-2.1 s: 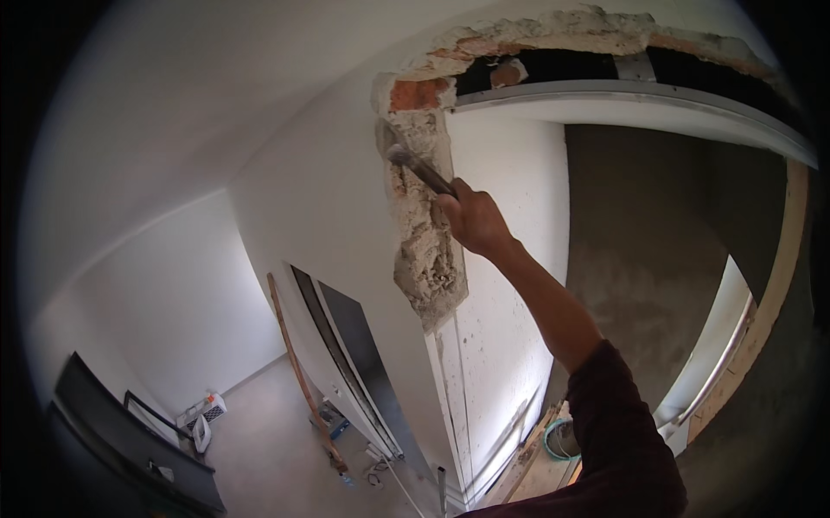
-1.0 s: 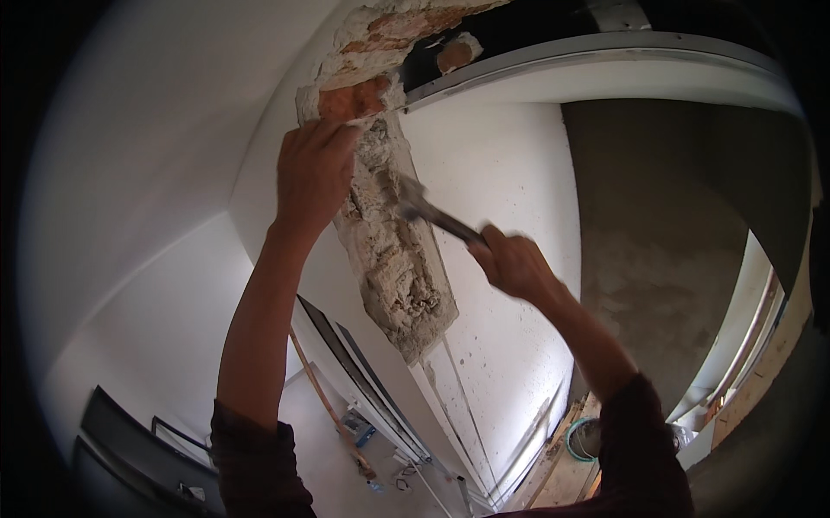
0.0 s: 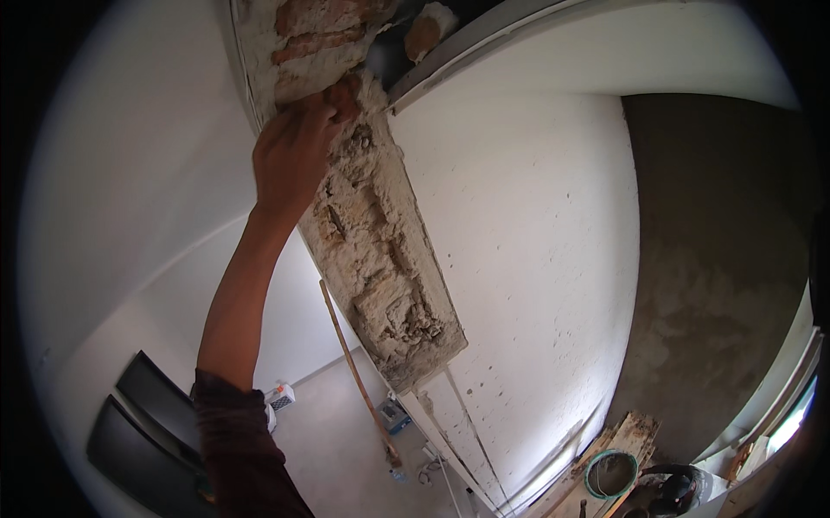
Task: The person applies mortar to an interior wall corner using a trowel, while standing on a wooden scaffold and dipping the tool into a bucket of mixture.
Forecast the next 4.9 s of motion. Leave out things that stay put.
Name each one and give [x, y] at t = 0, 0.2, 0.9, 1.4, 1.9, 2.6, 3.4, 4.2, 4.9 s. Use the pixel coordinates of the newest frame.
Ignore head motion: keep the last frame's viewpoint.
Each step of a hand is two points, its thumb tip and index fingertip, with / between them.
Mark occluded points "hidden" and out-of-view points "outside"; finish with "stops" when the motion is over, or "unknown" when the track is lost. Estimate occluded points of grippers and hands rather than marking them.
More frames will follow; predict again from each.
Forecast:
hatchet-style hammer with dark handle: hidden hidden hidden hidden hidden hidden hidden [541, 508] [445, 362]
left hand: [337, 129]/[334, 102] [317, 174]/[322, 149] [385, 99]/[384, 62] [361, 103]/[380, 84] [369, 120]/[365, 99] [369, 161]/[368, 130] [380, 257]/[382, 207] [412, 299]/[415, 243] outside

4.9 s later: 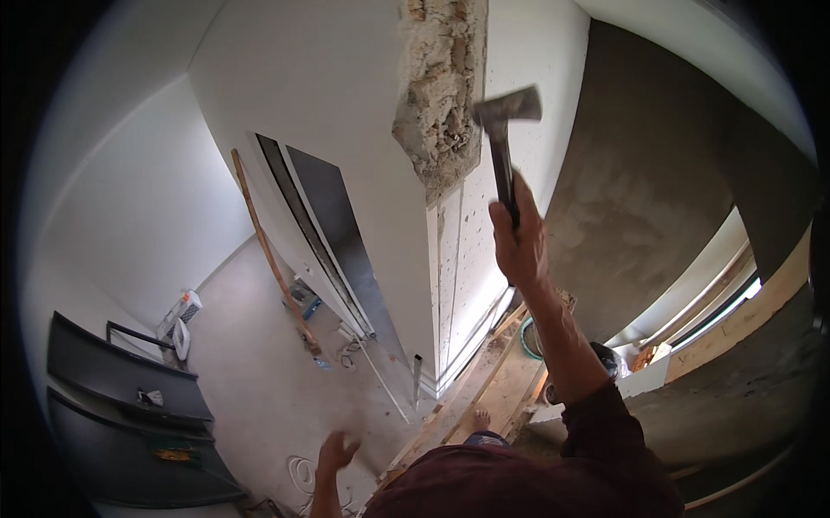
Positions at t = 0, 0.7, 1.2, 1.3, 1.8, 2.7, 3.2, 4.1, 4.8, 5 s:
hatchet-style hammer with dark handle: [502, 166] [502, 151] [446, 427] [438, 455] [413, 489] [369, 471] [403, 470] [423, 505] hidden hidden
yellow wooden plastering float: hidden hidden [417, 515] [417, 515] [417, 515] outside outside [362, 484] stops
dark green plastic bucket: hidden hidden [426, 511] [426, 511] [426, 511] [426, 511] [426, 511] outside [385, 510] [362, 473]
left hand: [365, 447]/[354, 438] [376, 504]/[374, 502] [446, 490]/[451, 485] [441, 465]/[451, 458] [434, 491]/[433, 491] outside outside outside outside [352, 490]/[357, 497]
right hand: [500, 210]/[514, 175] [538, 209]/[546, 183] [467, 430]/[452, 416] [460, 454]/[432, 443] [431, 483]/[413, 482] [377, 459]/[371, 460] [412, 457]/[405, 461] [431, 488]/[424, 493] [417, 491]/[415, 477] [404, 473]/[400, 463]

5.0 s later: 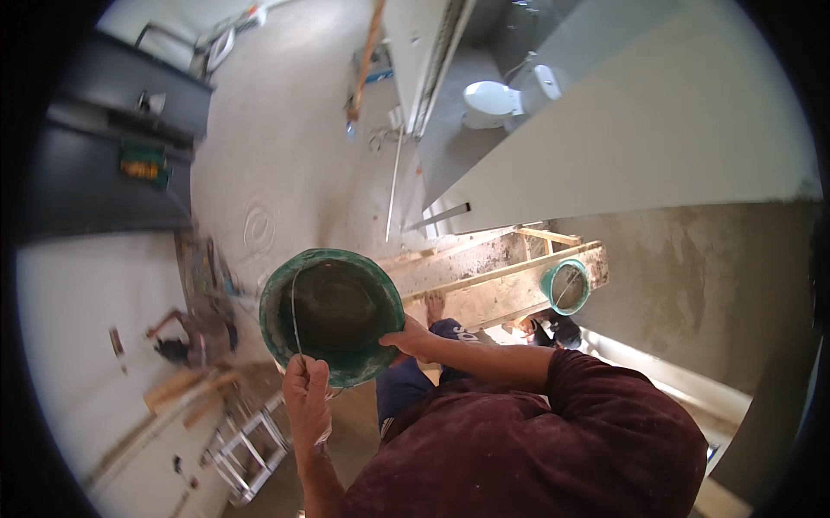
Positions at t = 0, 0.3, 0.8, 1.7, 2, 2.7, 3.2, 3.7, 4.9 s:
dark green plastic bucket: [332, 317] [385, 269] [466, 285] [517, 298] [536, 292] [554, 296] [565, 292] [566, 284] [570, 283]
left hand: [317, 360]/[317, 370] [294, 295]/[279, 276] [390, 303]/[409, 295] [458, 326]/[478, 293] [477, 319]/[496, 287] [493, 318]/[513, 284] [501, 322]/[519, 289] [506, 318]/[526, 278] [510, 327]/[525, 281]
right hand: [378, 340]/[377, 318] [440, 302]/[436, 281] [515, 329]/[511, 312] [508, 302]/[505, 301] [516, 300]/[518, 291] unknown

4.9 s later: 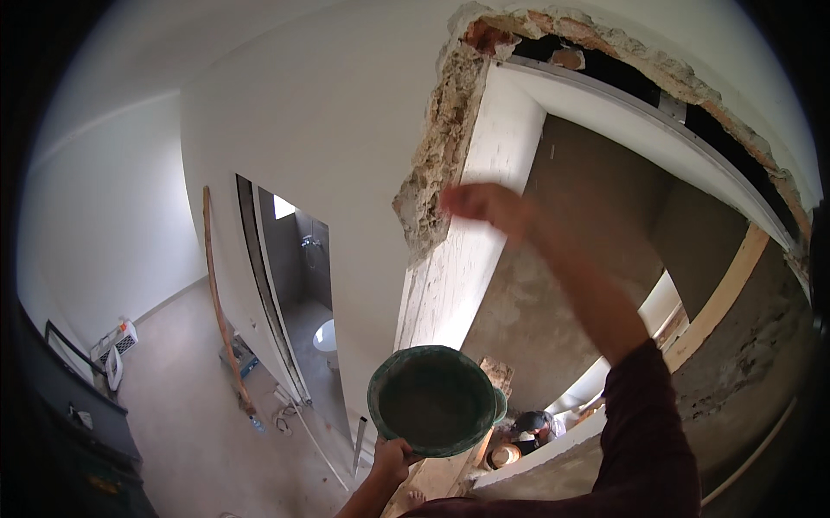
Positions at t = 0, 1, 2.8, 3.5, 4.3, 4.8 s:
dark green plastic bucket: [432, 400] [432, 404] [446, 391] [433, 386] [439, 385] [442, 386]
left hand: [411, 447]/[400, 421] [406, 452]/[398, 425] [423, 435]/[413, 410] [414, 431]/[404, 404] stops
right hand: [467, 206]/[446, 194] [432, 325]/[418, 324] [454, 248]/[442, 240] [446, 223]/[441, 220] [433, 396]/[431, 400] [469, 94]/[455, 88]

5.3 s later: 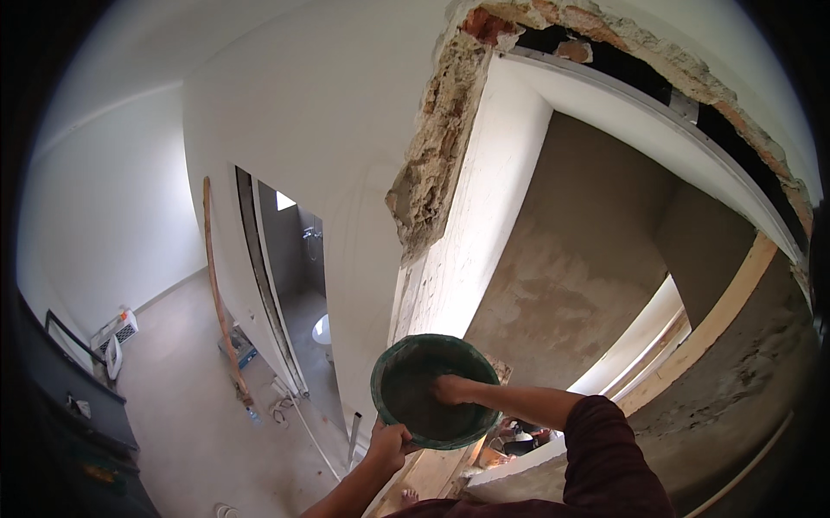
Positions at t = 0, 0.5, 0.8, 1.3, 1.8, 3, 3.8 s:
dark green plastic bucket: [436, 391] [434, 391] [436, 389] [436, 387] [437, 388] [415, 414] [341, 464]
left hand: [408, 435]/[403, 410] [410, 434]/[404, 410] [411, 433]/[405, 408] [409, 430]/[401, 403] [408, 432]/[400, 405] [392, 459]/[382, 432] [361, 497]/[342, 490]
right hand: [434, 392]/[434, 392] [456, 163]/[446, 161] [452, 287]/[439, 280] [442, 348]/[445, 354] [484, 164]/[470, 152] [446, 231]/[436, 229] [319, 500]/[321, 498]

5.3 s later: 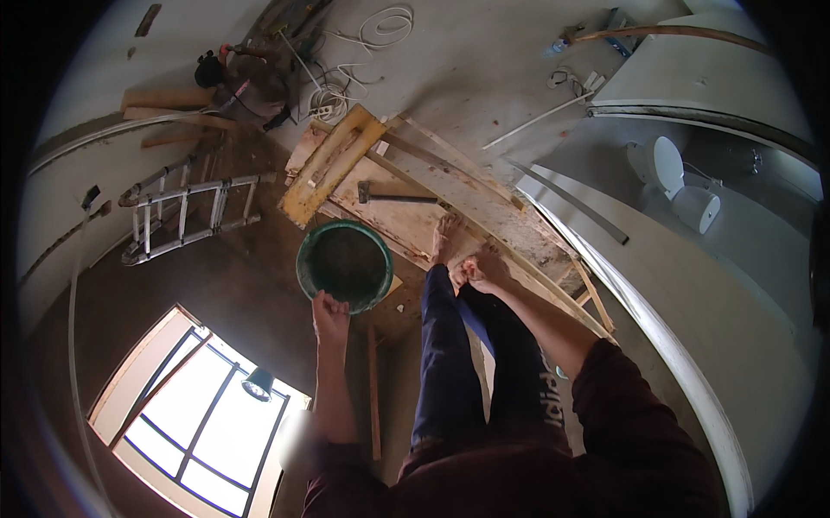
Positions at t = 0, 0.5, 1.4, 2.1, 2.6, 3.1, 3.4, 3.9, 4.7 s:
hatchet-style hammer with dark handle: [393, 197] [390, 191] [414, 222] [414, 222] hidden hidden hidden hidden hidden
dark green plastic bucket: [345, 267] [337, 234] [361, 191] [371, 199] [371, 199] hidden hidden hidden hidden
left hand: [323, 287]/[328, 297] [289, 277]/[307, 292] [312, 213]/[323, 226] [385, 255]/[371, 233] [684, 346]/[706, 325] unknown
right hand: [468, 265]/[470, 265] [430, 206]/[427, 198] [448, 214]/[441, 205] [501, 402]/[499, 391] [588, 400]/[574, 375] [517, 383]/[506, 366] [559, 414]/[555, 397] [540, 440]/[548, 424] [510, 491]/[522, 473]

